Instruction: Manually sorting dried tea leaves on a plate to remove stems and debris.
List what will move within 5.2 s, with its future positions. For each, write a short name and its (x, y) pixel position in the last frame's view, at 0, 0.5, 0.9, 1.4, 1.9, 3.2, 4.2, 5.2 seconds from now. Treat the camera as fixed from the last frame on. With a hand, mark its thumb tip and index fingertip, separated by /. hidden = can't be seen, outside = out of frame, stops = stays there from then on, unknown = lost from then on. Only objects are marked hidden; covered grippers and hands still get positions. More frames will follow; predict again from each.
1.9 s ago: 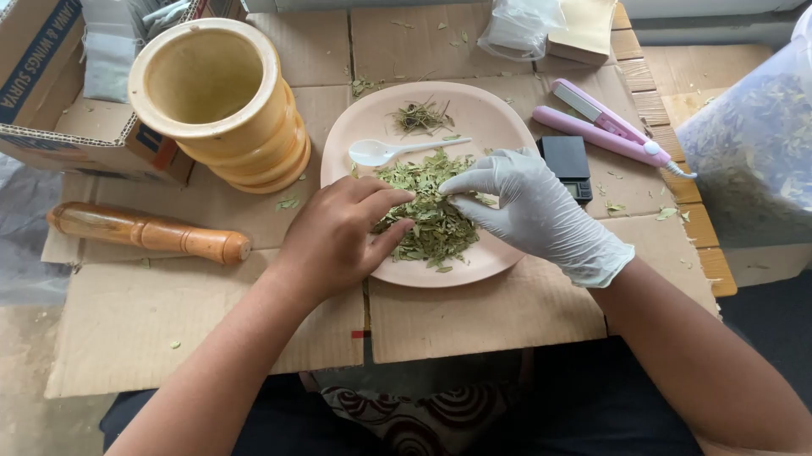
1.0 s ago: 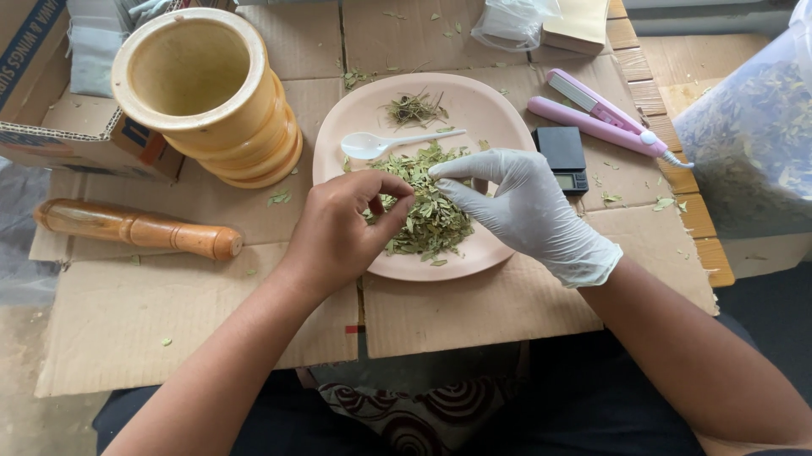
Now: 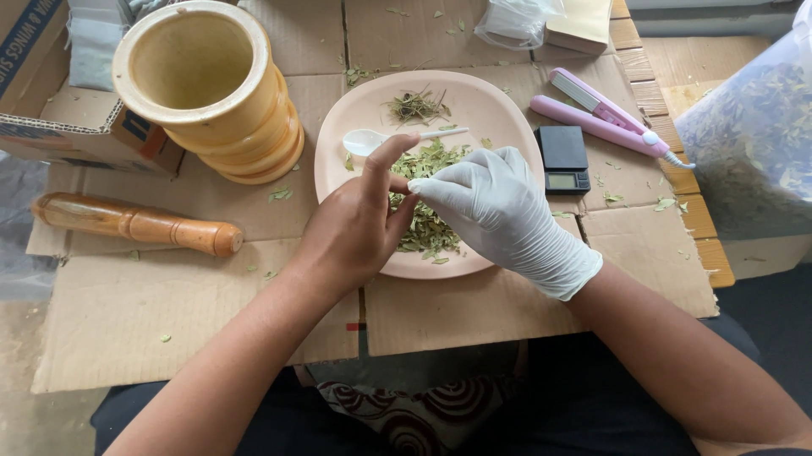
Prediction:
left hand: (408, 199)/(408, 139) (415, 202)/(390, 127) (404, 202)/(401, 134) (391, 212)/(397, 163) (402, 224)/(409, 211) (402, 204)/(407, 201) (404, 202)/(406, 198) (408, 185)/(404, 180)
right hand: (432, 185)/(416, 189) (434, 174)/(420, 181) (428, 123)/(431, 123) (436, 150)/(419, 142) (431, 196)/(420, 180) (425, 203)/(414, 194) (420, 203)/(410, 175) (427, 183)/(418, 180)

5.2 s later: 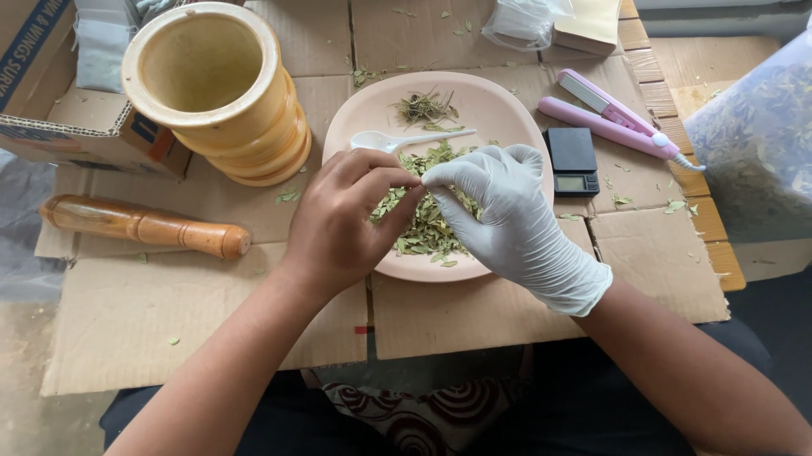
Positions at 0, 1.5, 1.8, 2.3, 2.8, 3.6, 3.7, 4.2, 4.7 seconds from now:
left hand: (418, 188)/(414, 183) (404, 213)/(408, 193) (403, 213)/(407, 196) (427, 202)/(423, 191) (415, 191)/(413, 189) (402, 186)/(404, 156) (403, 189)/(407, 158) (407, 205)/(412, 191) (414, 193)/(415, 169)
right hand: (437, 186)/(428, 184) (452, 191)/(435, 180) (447, 199)/(438, 196) (438, 198)/(428, 192) (443, 190)/(434, 175) (432, 105)/(424, 99) (427, 94)/(420, 88) (427, 156)/(406, 153) (447, 158)/(427, 152)

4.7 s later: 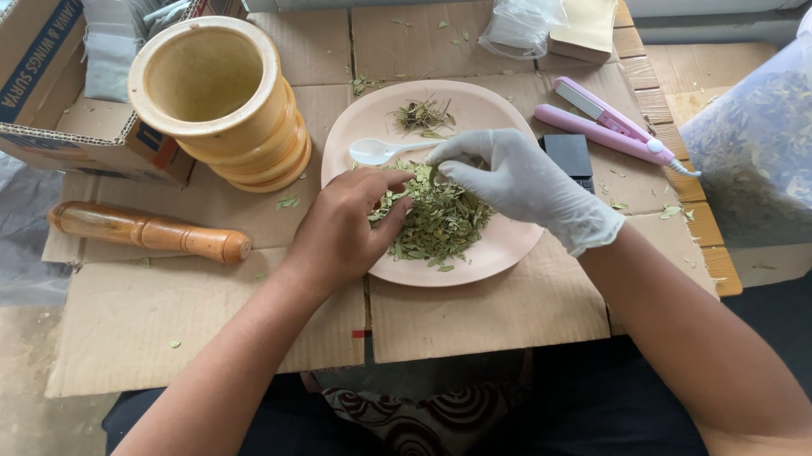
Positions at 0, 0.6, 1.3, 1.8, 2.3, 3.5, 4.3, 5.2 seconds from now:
left hand: (410, 198)/(411, 176) (424, 208)/(427, 187) (411, 189)/(412, 188) (420, 193)/(419, 192) (418, 189)/(418, 182) (405, 220)/(412, 204) (420, 214)/(418, 202) (412, 203)/(414, 203)
right hand: (443, 165)/(423, 158) (437, 192)/(415, 165) (436, 200)/(418, 163) (432, 189)/(428, 187) (431, 181)/(425, 181) (443, 201)/(437, 196) (435, 209)/(432, 206) (432, 206)/(426, 194)

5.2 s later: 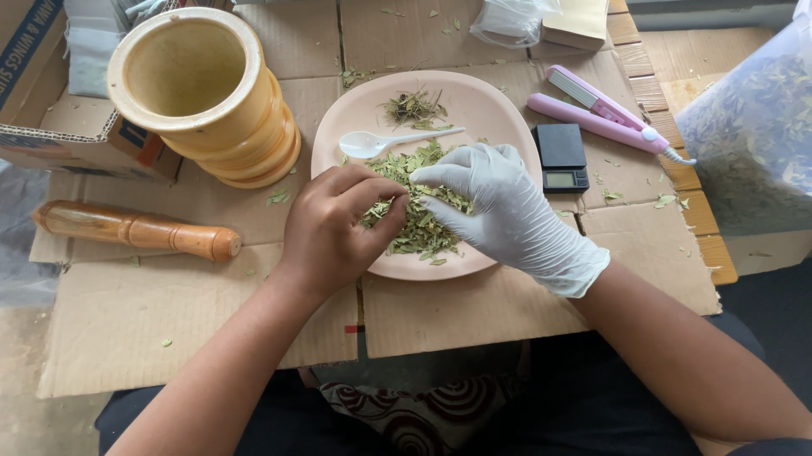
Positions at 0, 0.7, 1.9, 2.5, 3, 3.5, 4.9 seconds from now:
bunch of dried green tea leaves: (421, 204) (421, 204) (419, 190) (420, 189) (412, 191) (394, 191) (400, 198)
left hand: (403, 197)/(405, 196) (398, 203)/(403, 178) (386, 209)/(398, 185) (381, 190)/(387, 165) (381, 190)/(387, 163) (395, 196)/(398, 172) (403, 207)/(412, 183)
right hand: (424, 199)/(418, 187) (438, 98)/(425, 95) (449, 200)/(432, 186) (452, 169)/(432, 157) (452, 194)/(432, 156) (411, 202)/(420, 197) (425, 185)/(412, 181)

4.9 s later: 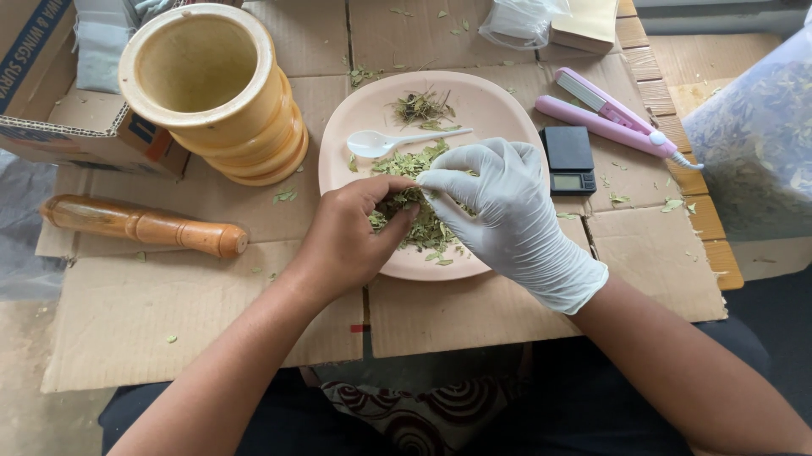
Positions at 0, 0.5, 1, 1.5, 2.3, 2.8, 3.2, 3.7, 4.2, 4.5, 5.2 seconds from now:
bunch of dried green tea leaves: (409, 199) (412, 199) (428, 198) (428, 198) (435, 196) (428, 195) stops
left hand: (411, 208)/(421, 184) (406, 208)/(412, 182) (406, 180)/(405, 150) (398, 200)/(402, 163) (403, 190)/(411, 177) (403, 215)/(406, 181) (406, 231)/(408, 189) (395, 234)/(401, 206) (401, 232)/(396, 211) (416, 248)/(413, 235) (421, 231)/(405, 234)
right hand: (433, 186)/(421, 182) (440, 175)/(434, 171) (437, 154)/(426, 151) (431, 108)/(424, 94) (488, 179)/(474, 167) (467, 191)/(450, 167) (448, 219)/(434, 191) (435, 235)/(434, 232) (434, 232)/(435, 231) (448, 222)/(444, 216) (449, 225)/(437, 220)

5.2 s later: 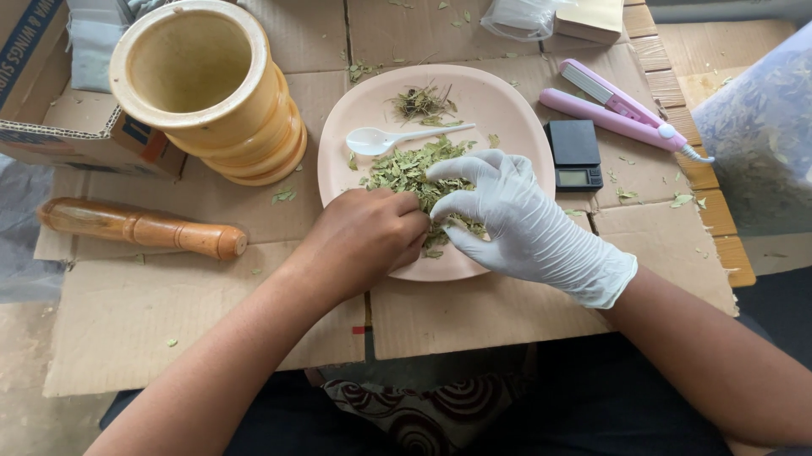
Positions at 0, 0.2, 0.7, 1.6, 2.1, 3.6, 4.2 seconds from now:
left hand: (423, 229)/(406, 233) (416, 226)/(400, 231) (410, 231)/(401, 232) (413, 229)/(413, 232) (420, 207)/(409, 203) (430, 190)/(437, 175) (390, 193)/(402, 181)
right hand: (451, 223)/(439, 219) (442, 247)/(440, 248) (433, 240)/(439, 237) (449, 223)/(446, 220) (440, 204)/(430, 190) (444, 169)/(451, 169) (415, 87)/(411, 73)

